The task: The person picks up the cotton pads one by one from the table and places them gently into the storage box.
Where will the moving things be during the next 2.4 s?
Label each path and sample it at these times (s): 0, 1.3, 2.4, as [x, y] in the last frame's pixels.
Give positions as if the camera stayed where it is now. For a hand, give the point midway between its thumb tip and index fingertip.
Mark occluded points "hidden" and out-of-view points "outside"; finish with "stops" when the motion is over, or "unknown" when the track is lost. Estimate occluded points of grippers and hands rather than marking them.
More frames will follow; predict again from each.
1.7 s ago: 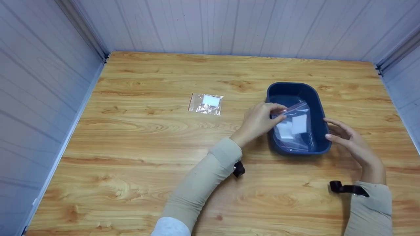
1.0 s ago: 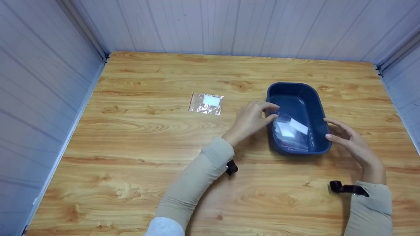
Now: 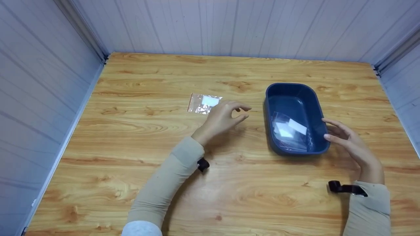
left hand: [248, 111] [215, 108] [200, 101]

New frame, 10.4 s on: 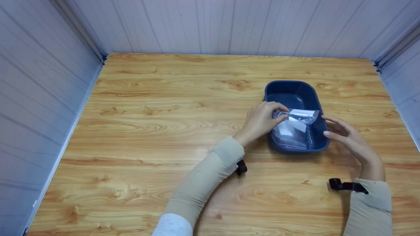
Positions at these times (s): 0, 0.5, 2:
clear zip bag with white cotton pad: [302, 116] [290, 115] [290, 115]
left hand: [286, 113] [284, 114] [251, 114]

